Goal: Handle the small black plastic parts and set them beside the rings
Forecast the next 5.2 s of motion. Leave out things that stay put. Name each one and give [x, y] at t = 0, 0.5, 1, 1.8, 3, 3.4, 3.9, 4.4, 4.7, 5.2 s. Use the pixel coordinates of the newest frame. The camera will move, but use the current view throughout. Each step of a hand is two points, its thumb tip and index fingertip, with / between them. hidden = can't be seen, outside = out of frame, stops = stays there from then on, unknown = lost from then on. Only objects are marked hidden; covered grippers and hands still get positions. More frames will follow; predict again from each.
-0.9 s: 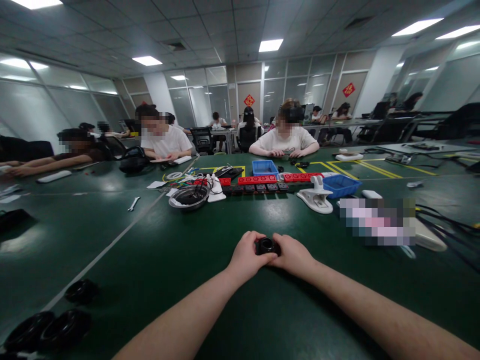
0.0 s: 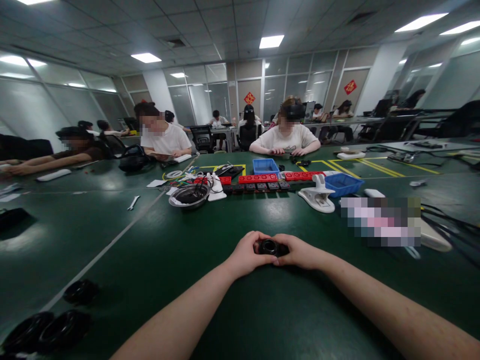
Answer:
right hand: [276, 264]/[267, 250] [274, 264]/[272, 251] [268, 260]/[270, 246] [273, 260]/[269, 251] [263, 266]/[268, 246] [292, 225]/[298, 244] [278, 250]/[274, 235] [272, 263]/[263, 252] [272, 265]/[269, 253] [264, 263]/[265, 247]

